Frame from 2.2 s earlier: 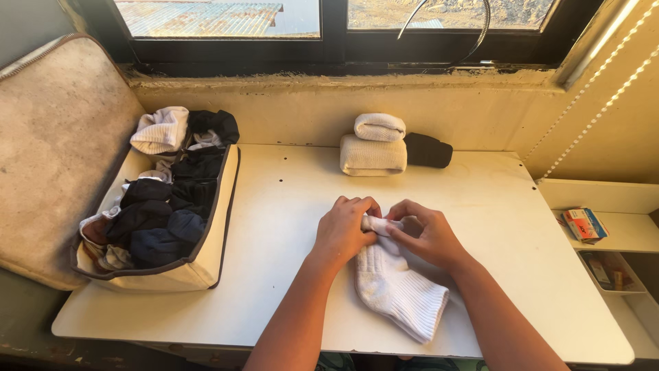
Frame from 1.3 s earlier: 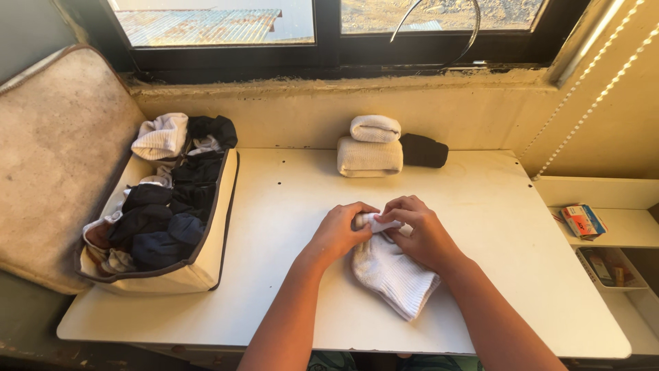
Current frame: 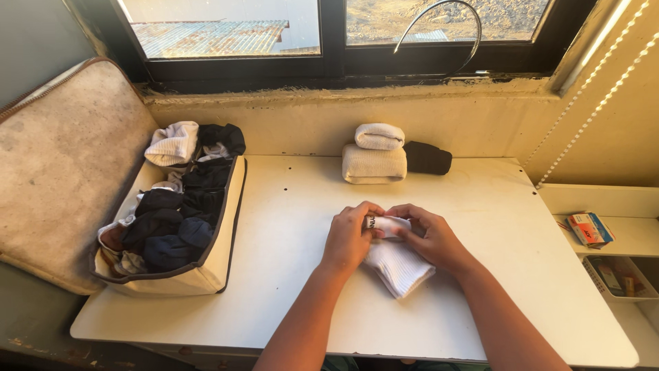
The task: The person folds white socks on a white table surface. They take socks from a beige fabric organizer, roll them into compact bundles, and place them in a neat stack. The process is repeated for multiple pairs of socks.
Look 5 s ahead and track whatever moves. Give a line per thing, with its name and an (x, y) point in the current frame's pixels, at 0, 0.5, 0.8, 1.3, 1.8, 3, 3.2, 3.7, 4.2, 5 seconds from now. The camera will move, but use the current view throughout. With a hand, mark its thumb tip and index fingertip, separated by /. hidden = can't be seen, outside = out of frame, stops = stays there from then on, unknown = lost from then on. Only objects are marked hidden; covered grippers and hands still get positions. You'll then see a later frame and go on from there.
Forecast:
pair of white ribbed socks: (396, 255) (399, 236) (397, 236) (401, 241) (404, 239) (385, 205) (388, 204) (379, 208) stops
left hand: (382, 231)/(380, 211) (412, 248)/(374, 187) (412, 261)/(370, 193) (392, 231)/(380, 208) (393, 235)/(392, 210) (356, 193)/(361, 202) (372, 201)/(366, 203) (376, 202)/(369, 197) (365, 198)/(350, 178) (377, 197)/(372, 195)
right hand: (394, 230)/(387, 214) (400, 222)/(399, 202) (402, 224)/(396, 204) (402, 234)/(400, 221) (402, 235)/(399, 212) (388, 214)/(386, 195) (382, 219)/(384, 203) (377, 221)/(378, 210) (385, 224)/(374, 204) (370, 226)/(381, 189)

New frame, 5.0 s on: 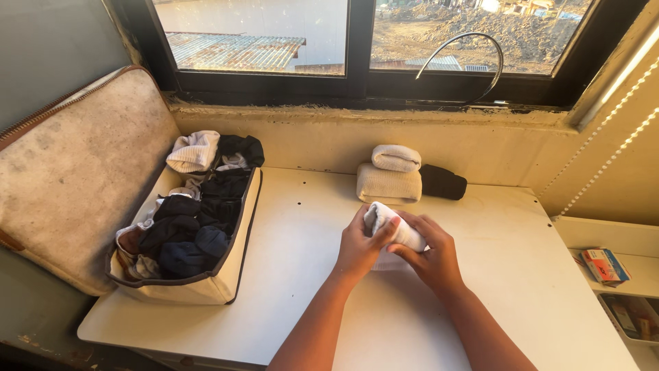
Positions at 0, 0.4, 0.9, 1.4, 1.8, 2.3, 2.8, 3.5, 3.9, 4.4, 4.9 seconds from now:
pair of white ribbed socks: (394, 233) (395, 240) (390, 237) (395, 249) (413, 222) (410, 224) (410, 223) (398, 230) (391, 235) (385, 237) (391, 242)
left hand: (395, 220)/(389, 217) (399, 233)/(395, 220) (398, 227)/(378, 221) (409, 240)/(391, 231) (393, 230)/(375, 228) (394, 230)/(392, 233) (380, 229)/(379, 207) (405, 235)/(390, 219) (404, 245)/(382, 221) (399, 249)/(380, 224) (400, 256)/(381, 235)
right hand: (386, 248)/(398, 212) (393, 253)/(398, 206) (388, 249)/(407, 231) (392, 255)/(393, 233) (422, 220)/(425, 203) (425, 223)/(415, 206) (421, 217)/(413, 206) (405, 232)/(401, 224) (399, 242)/(390, 227) (403, 251)/(381, 225) (402, 253)/(392, 229)

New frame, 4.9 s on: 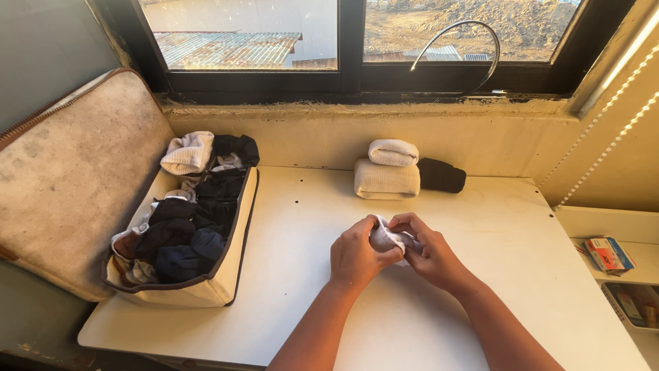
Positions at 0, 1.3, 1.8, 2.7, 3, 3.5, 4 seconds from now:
pair of white ribbed socks: (390, 238) (418, 219) (413, 212) (409, 211) (403, 218) (405, 227) (401, 223)
left hand: (399, 252)/(381, 231) (423, 245)/(409, 228) (405, 234)/(404, 225) (379, 214)/(397, 210) (397, 215)/(400, 206) (407, 245)/(394, 211) (397, 234)/(380, 212)
right hand: (401, 248)/(392, 225) (434, 214)/(416, 208) (427, 219)/(415, 212) (426, 214)/(434, 211) (419, 226)/(424, 212) (407, 242)/(405, 208) (400, 233)/(402, 209)

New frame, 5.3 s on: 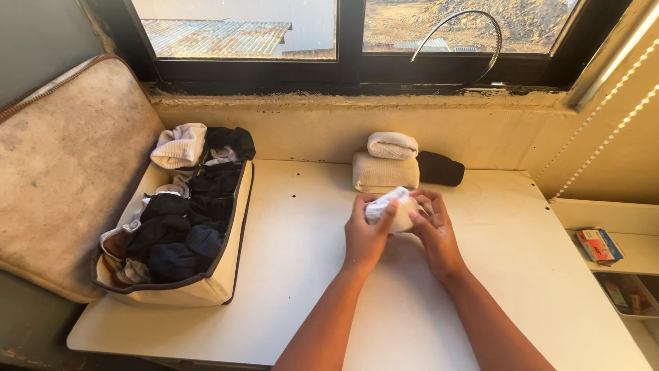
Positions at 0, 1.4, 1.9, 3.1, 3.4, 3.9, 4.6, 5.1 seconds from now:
pair of white ribbed socks: (393, 210) (395, 214) (396, 218) (409, 228) (404, 223) (406, 228) (414, 217) (410, 232)
left hand: (395, 203)/(382, 202) (397, 209)/(384, 199) (409, 228)/(393, 201) (405, 256)/(412, 210) (404, 218)/(394, 209) (416, 219)/(402, 228) (396, 215)/(393, 207) (401, 232)/(397, 212)
right hand: (413, 214)/(410, 195) (422, 213)/(401, 201) (414, 225)/(404, 195) (410, 213)/(397, 208) (417, 212)/(405, 196) (419, 205)/(403, 217) (433, 200)/(404, 203) (414, 218)/(397, 217)

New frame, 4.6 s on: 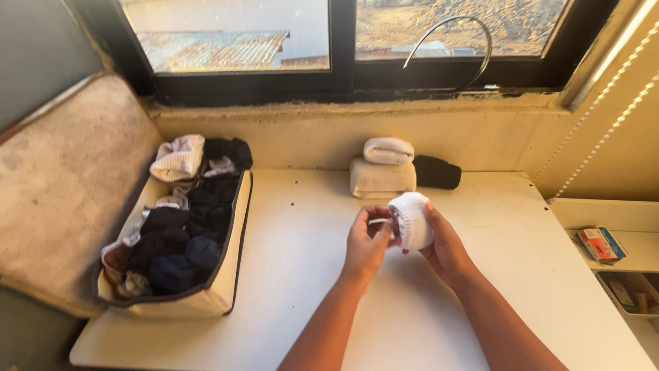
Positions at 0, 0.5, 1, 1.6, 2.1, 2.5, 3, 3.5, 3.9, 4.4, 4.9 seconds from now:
pair of white ribbed socks: (411, 221) (407, 234) (408, 217) (404, 226) (396, 224) (395, 226) (404, 217) (398, 226) (400, 220) (391, 212) (454, 179)
left hand: (393, 218)/(390, 211) (399, 236)/(395, 216) (394, 218)/(392, 213) (389, 208)/(392, 215) (378, 210)/(381, 217) (378, 205)/(376, 213) (405, 216)/(398, 222) (398, 212)/(388, 229) (389, 209)/(387, 215) (376, 206)/(377, 210) (405, 212)/(395, 182)
right hand: (429, 203)/(401, 206) (411, 222)/(395, 220) (411, 214)/(406, 208) (402, 211)/(405, 218) (387, 221)/(394, 210) (388, 222)/(392, 207) (421, 209)/(415, 202) (403, 216)/(399, 225) (413, 206)/(405, 219) (408, 214)/(409, 218) (479, 181)/(481, 186)

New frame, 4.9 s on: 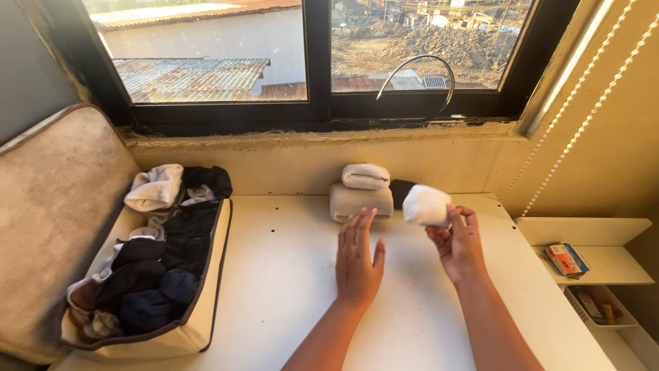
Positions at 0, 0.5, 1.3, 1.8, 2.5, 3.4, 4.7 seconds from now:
pair of white ribbed socks: (426, 206) (413, 181) (401, 181) stops
crumpled white sock: (154, 188) (154, 188) (154, 188) (154, 188) (170, 203) (293, 249) (337, 252)
left hand: (382, 239)/(372, 210) (381, 237)/(370, 210) (327, 224)/(327, 198) (217, 234)/(205, 220) (145, 236)/(114, 216) (326, 248)/(314, 235) (322, 240)/(336, 234)
right hand: (452, 206)/(454, 210) (431, 169)/(436, 178) (341, 216)/(343, 213) (217, 204)/(208, 196) (229, 166)/(219, 165) (344, 241)/(333, 240) (355, 253)/(356, 232)

